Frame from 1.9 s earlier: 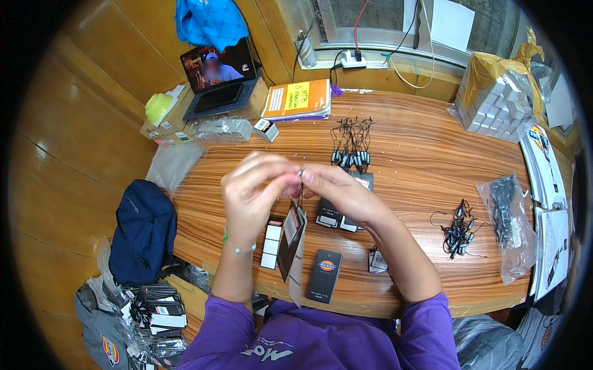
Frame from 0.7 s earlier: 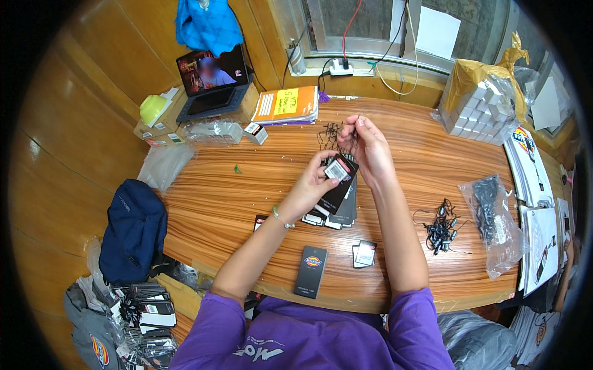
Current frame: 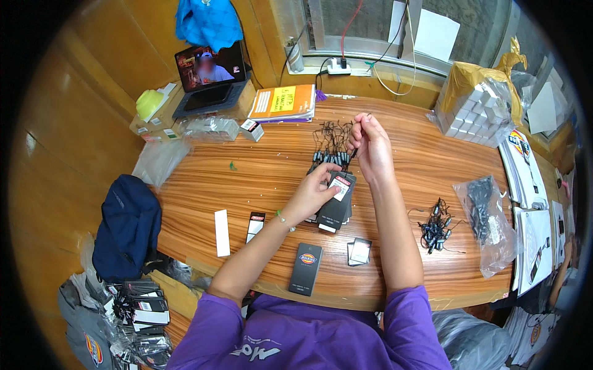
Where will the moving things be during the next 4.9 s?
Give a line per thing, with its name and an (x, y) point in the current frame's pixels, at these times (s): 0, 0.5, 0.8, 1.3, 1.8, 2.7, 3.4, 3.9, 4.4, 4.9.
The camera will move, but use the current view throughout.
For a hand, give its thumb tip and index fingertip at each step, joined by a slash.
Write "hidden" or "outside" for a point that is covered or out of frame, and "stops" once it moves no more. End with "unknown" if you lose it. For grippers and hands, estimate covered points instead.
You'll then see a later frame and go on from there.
black Dickies hang tag: (306, 269) (306, 269) (306, 269) (306, 269) (306, 269) (306, 269) (300, 260) (317, 267) (317, 260) (347, 275)
small barcode tag: (360, 251) (360, 251) (360, 251) (360, 251) (360, 251) (363, 250) (361, 250) (324, 263) (319, 254) (350, 272)
black tag string with seal: hidden hidden hidden hidden hidden hidden hidden hidden (446, 240) (479, 220)
left hand: (342, 187)/(342, 171) (339, 188)/(336, 166) (292, 202)/(282, 177) (232, 232)/(222, 206) (217, 227)/(212, 213) (309, 270)/(310, 239) (299, 254)/(300, 237) (317, 263)/(316, 242) (311, 249)/(314, 239) (343, 264)/(349, 262)
right hand: (365, 116)/(358, 119) (341, 119)/(337, 122) (336, 119)/(331, 124) (346, 110)/(345, 106) (370, 242)/(372, 233) (363, 258)/(371, 239) (363, 247)/(365, 243) (333, 261)/(339, 252) (447, 243)/(449, 236) (488, 214)/(488, 208)

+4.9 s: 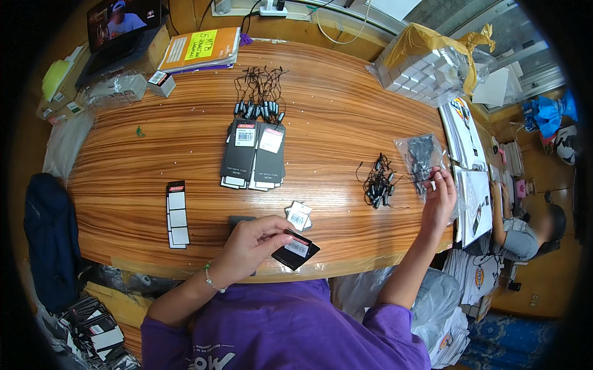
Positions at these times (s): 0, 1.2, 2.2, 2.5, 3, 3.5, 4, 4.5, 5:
black Dickies hang tag: (295, 250) (270, 184) (272, 176) (277, 179) (275, 181) (281, 195) (290, 193) (290, 200) (289, 200)
black tag string with seal: (428, 179) (311, 183) (278, 206) (270, 212) hidden hidden hidden hidden hidden
left hand: (288, 238)/(293, 233) (261, 189)/(262, 182) (262, 186)/(264, 177) (263, 193)/(266, 185) (268, 208)/(274, 192) (270, 221)/(273, 211) (272, 214)/(270, 208) (275, 211)/(273, 205) (277, 218)/(280, 209)
right hand: (438, 174)/(437, 168) (329, 182)/(326, 180) (278, 184)/(283, 189) (279, 185)/(277, 194) (284, 190)/(281, 200) (287, 207)/(286, 214) (287, 205)/(292, 201) (286, 207)/(295, 196) (313, 188)/(309, 190)

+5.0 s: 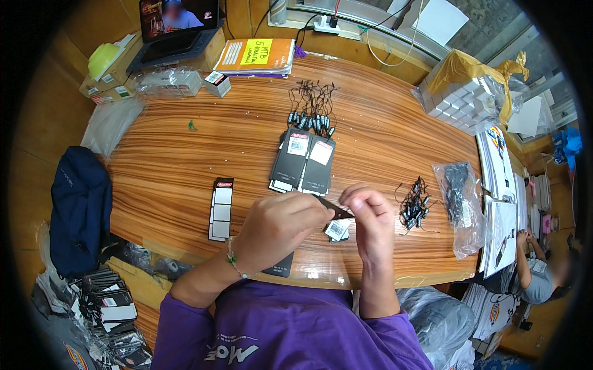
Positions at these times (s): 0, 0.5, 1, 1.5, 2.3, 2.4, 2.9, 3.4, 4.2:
black Dickies hang tag: (335, 209) (343, 232) (323, 233) (316, 233) (319, 234) (321, 234) (325, 242) (335, 230) (290, 201)
black tag string with seal: hidden (359, 249) hidden hidden hidden hidden hidden (366, 168) (351, 153)
narrow tag with white squares: (221, 209) (221, 209) (223, 206) (304, 210) (322, 207) (325, 199) (302, 176) (302, 197) (324, 203)
left hand: (322, 224)/(325, 216) (228, 195)/(224, 165) (219, 197)/(217, 182) (308, 205)/(309, 189) (313, 215)/(321, 202) (313, 214)/(323, 202) (319, 222)/(325, 217) (298, 191)/(301, 187) (289, 172)/(288, 166)
right hand: (358, 200)/(353, 202) (414, 249)/(404, 241) (358, 229)/(363, 223) (332, 202)/(338, 199) (330, 203)/(336, 190) (333, 203)/(333, 186) (341, 215)/(340, 209) (413, 157)/(411, 150) (396, 129)/(393, 121)

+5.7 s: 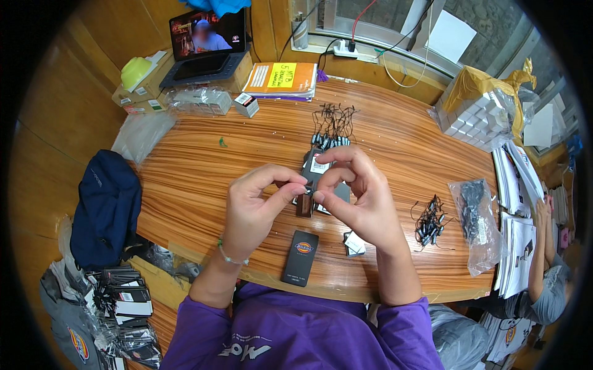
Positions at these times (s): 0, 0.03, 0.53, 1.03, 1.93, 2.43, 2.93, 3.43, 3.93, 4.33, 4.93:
black Dickies hang tag: (304, 204) (302, 207) (294, 206) (301, 224) (332, 187) (329, 194) (309, 174) (314, 172) stops
small barcode tag: hidden hidden hidden hidden hidden (328, 181) (312, 158) stops
black tag string with seal: (309, 191) (309, 192) (309, 196) (309, 206) (353, 131) (355, 143) (337, 122) (328, 118) (323, 122) hidden hidden
small barcode tag: (355, 243) (355, 243) (355, 243) (355, 243) (355, 243) (355, 243) (355, 243) (355, 243) (355, 243) (355, 243) (355, 231)
left hand: (297, 188)/(298, 180) (298, 188)/(298, 180) (303, 190)/(305, 184) (304, 197)/(306, 195) (331, 179)/(326, 169) (329, 182)/(329, 154) (310, 157)/(316, 141) (312, 161)/(312, 139) (268, 209)/(254, 171) (273, 223)/(270, 187) (300, 250)/(304, 223)
right hand: (319, 195)/(321, 162) (319, 194)/(321, 162) (313, 202)/(319, 179) (309, 208)/(313, 192) (354, 138)/(340, 144) (362, 133)/(348, 137) (355, 89)/(344, 93) (334, 88)/(329, 93) (327, 100)/(328, 104) (357, 98)/(354, 98) (356, 239)/(365, 231)

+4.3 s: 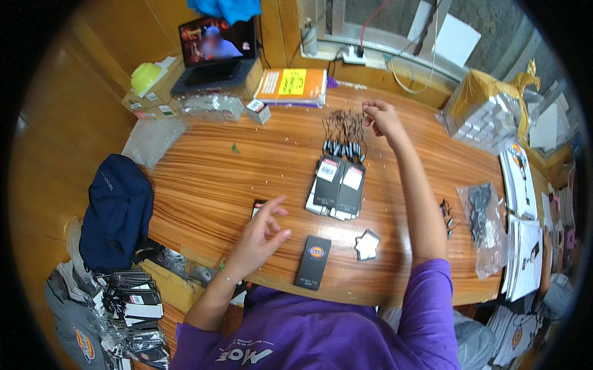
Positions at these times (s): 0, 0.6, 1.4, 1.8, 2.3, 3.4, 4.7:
black Dickies hang tag: (313, 263) (312, 262) (326, 263) (329, 263) (352, 258) (318, 197) (325, 185)
small barcode tag: (367, 244) (367, 244) (331, 253) (333, 254) (358, 256) (322, 193) hidden
black tag string with seal: hidden hidden (442, 249) (455, 242) (457, 228) (342, 183) (326, 220)
left hand: (286, 233)/(282, 198) (311, 259)/(315, 233) (315, 256)/(319, 239) (319, 257)/(323, 241) (346, 259)/(350, 253) (314, 194)/(310, 183) (316, 199)/(317, 193)
right hand: (365, 106)/(362, 106) (366, 247)/(375, 239) (447, 251)/(450, 250) (456, 245)/(460, 246) (460, 231)/(462, 213) (348, 181)/(346, 181) (331, 195)/(335, 198)

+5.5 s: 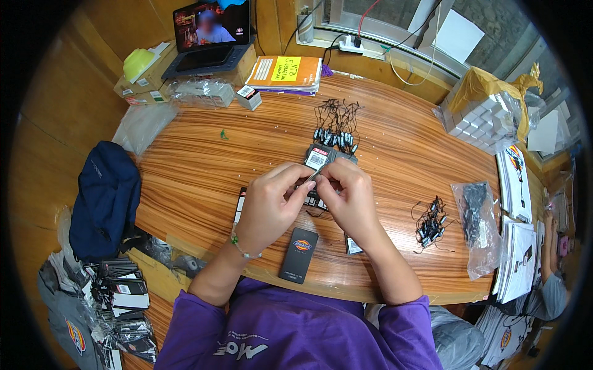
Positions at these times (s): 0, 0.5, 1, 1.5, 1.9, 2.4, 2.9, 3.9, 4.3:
black Dickies hang tag: (312, 177) (307, 178) (311, 174) (303, 194) (315, 188) (332, 197) (354, 209) hidden hidden
black tag string with seal: (316, 212) (315, 214) (316, 213) (315, 210) (314, 207) (355, 179) (366, 221) hidden hidden
narrow tag with white squares: (240, 208) (240, 208) (240, 208) (240, 208) (240, 208) (240, 208) (240, 208) (289, 204) (315, 208)
left hand: (308, 184)/(309, 175) (304, 183)/(305, 174) (302, 182)/(305, 171) (301, 184)/(304, 174) (302, 189)/(308, 177) (315, 202)/(318, 197) (281, 190)/(276, 160) (287, 194)/(284, 181) (307, 193)/(306, 184)
right hand: (322, 180)/(326, 183) (319, 182)/(323, 183) (321, 176)/(330, 171) (314, 182)/(316, 166) (319, 178)/(315, 177) (403, 141)/(391, 143) (413, 179)/(393, 179) (314, 192)/(317, 184) (323, 186)/(327, 177)

